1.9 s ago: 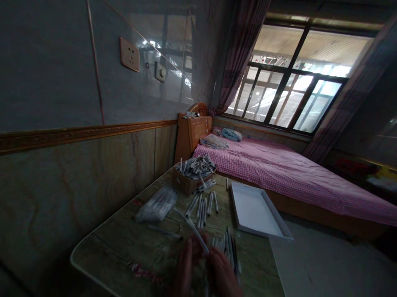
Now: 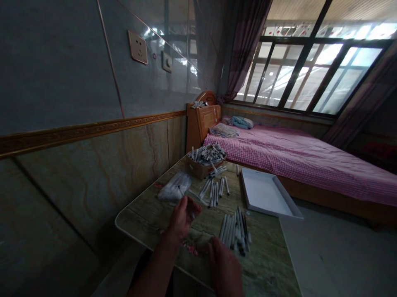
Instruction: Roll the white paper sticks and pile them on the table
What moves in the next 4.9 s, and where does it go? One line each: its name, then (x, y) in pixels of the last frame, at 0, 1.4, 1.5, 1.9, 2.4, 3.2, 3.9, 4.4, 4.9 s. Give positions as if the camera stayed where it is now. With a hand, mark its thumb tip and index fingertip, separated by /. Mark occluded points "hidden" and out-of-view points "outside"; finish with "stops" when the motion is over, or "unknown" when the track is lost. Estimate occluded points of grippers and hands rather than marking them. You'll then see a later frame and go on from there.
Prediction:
left hand: (186, 191)/(190, 197) (211, 219)/(212, 220) (212, 220)/(212, 220) (212, 220)/(211, 221) (212, 219)/(210, 220) (212, 219)/(210, 220) (210, 219)/(209, 219) (209, 217)/(209, 219) (205, 215)/(205, 220)
right hand: (209, 247)/(207, 253) (224, 229)/(222, 241) (225, 229)/(223, 244) (224, 229)/(223, 239) (226, 229)/(225, 237) (227, 229)/(224, 239) (226, 230)/(223, 234) (225, 233)/(224, 241) (270, 266)/(269, 275)

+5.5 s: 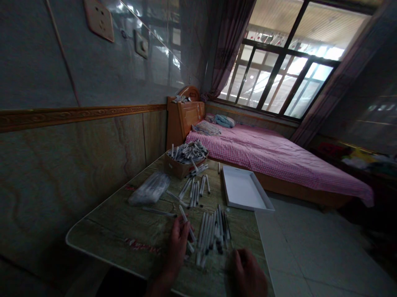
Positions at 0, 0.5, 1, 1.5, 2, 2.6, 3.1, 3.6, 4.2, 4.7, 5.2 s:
white shallow tray: (244, 189) (244, 189) (244, 189) (244, 189) (244, 189) (244, 189) (244, 189) (244, 189) (244, 189) (244, 189) (247, 201)
bunch of white sticks: (213, 231) (213, 231) (212, 229) (213, 228) (216, 227) (222, 227) (217, 219) (221, 212) (221, 215) (217, 211) (212, 208)
thin dark refill: (231, 237) (240, 226) (230, 223) hidden hidden hidden hidden hidden hidden hidden hidden
left hand: (190, 221)/(188, 220) (191, 224)/(188, 219) (198, 233)/(200, 218) (203, 207)/(208, 203) (210, 205)/(208, 200) (211, 255)/(213, 233) (208, 242)/(213, 222) (215, 230)/(219, 211) (213, 221)/(215, 208) (229, 248)/(236, 226) (226, 231)/(227, 222)
right hand: (236, 250)/(234, 261) (244, 237)/(241, 235) (234, 233)/(228, 229) (232, 230)/(228, 225) (233, 230)/(228, 225) (236, 232)/(232, 226) (223, 224)/(221, 214) (224, 215)/(221, 209) (231, 213)/(226, 208) (241, 211)/(238, 203) (237, 226)/(235, 232)

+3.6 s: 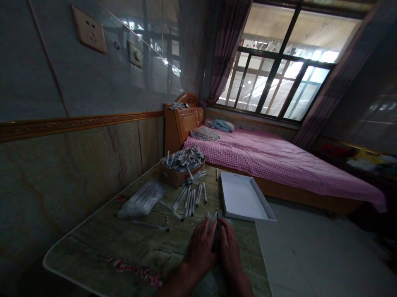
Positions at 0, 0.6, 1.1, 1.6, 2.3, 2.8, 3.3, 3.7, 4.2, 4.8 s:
white shallow tray: (244, 197) (244, 197) (244, 197) (247, 211) (252, 233) stops
bunch of white sticks: (215, 226) (215, 229) (212, 223) (208, 220) (211, 231) stops
white pen-like stick: hidden hidden hidden hidden hidden hidden (191, 192) (177, 235) (179, 237) (177, 240)
left hand: (211, 245)/(216, 222) (209, 234)/(211, 219) (228, 265)/(235, 240) (223, 245)/(225, 235) (207, 224)/(209, 213) (200, 199)/(200, 195) (196, 200)/(194, 205) (185, 243)/(183, 241) (187, 243)/(185, 247) (186, 243)/(183, 245)
right hand: (221, 228)/(218, 220) (228, 226)/(223, 218) (240, 222)/(237, 213) (235, 239)/(234, 247) (232, 260)/(228, 249) unknown

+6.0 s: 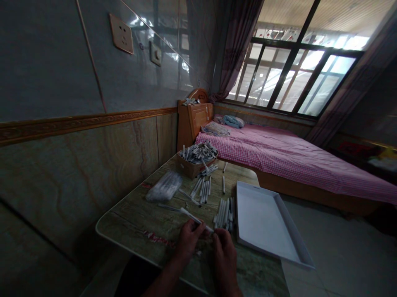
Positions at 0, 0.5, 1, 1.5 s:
white pen-like stick: (197, 220) (196, 220) (190, 216) (203, 212)
left hand: (206, 222)/(202, 225) (206, 222)/(202, 224) (196, 216)/(197, 219) (201, 221)/(204, 215)
right hand: (216, 234)/(213, 235) (216, 231)/(212, 234) (214, 239)/(209, 237) (223, 230)/(221, 221)

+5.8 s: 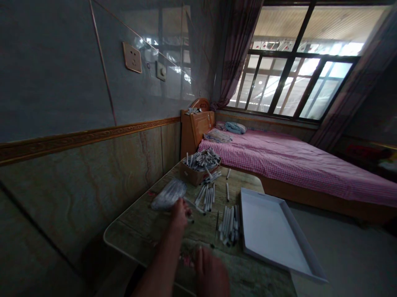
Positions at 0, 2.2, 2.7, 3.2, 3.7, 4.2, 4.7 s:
white stick with dark tip: (227, 191) (227, 191) (229, 189) (208, 218) (206, 240) stops

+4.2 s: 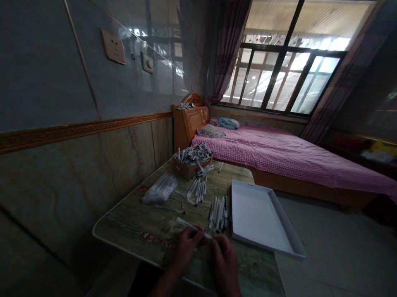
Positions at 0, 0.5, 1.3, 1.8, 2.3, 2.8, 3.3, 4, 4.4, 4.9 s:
white stick with dark tip: (195, 229) (194, 229) (195, 229) (194, 230) (192, 227) (186, 224) (190, 226) (179, 222) (179, 222) (189, 222)
left hand: (204, 230)/(201, 232) (204, 229)/(201, 231) (204, 231)/(201, 231) (205, 231)/(201, 231) (198, 226)/(196, 226) (194, 222)/(194, 224) (197, 223)/(197, 225) (187, 219)/(190, 225) (187, 220)/(190, 224) (197, 224)/(198, 227)
right hand: (213, 239)/(210, 246) (215, 239)/(212, 239) (215, 238)/(214, 237) (214, 240)/(213, 241) (217, 243)/(216, 239) (214, 248)/(208, 245) (210, 238)/(209, 244) (230, 252)/(231, 262) (211, 230)/(210, 235) (211, 224)/(211, 234)

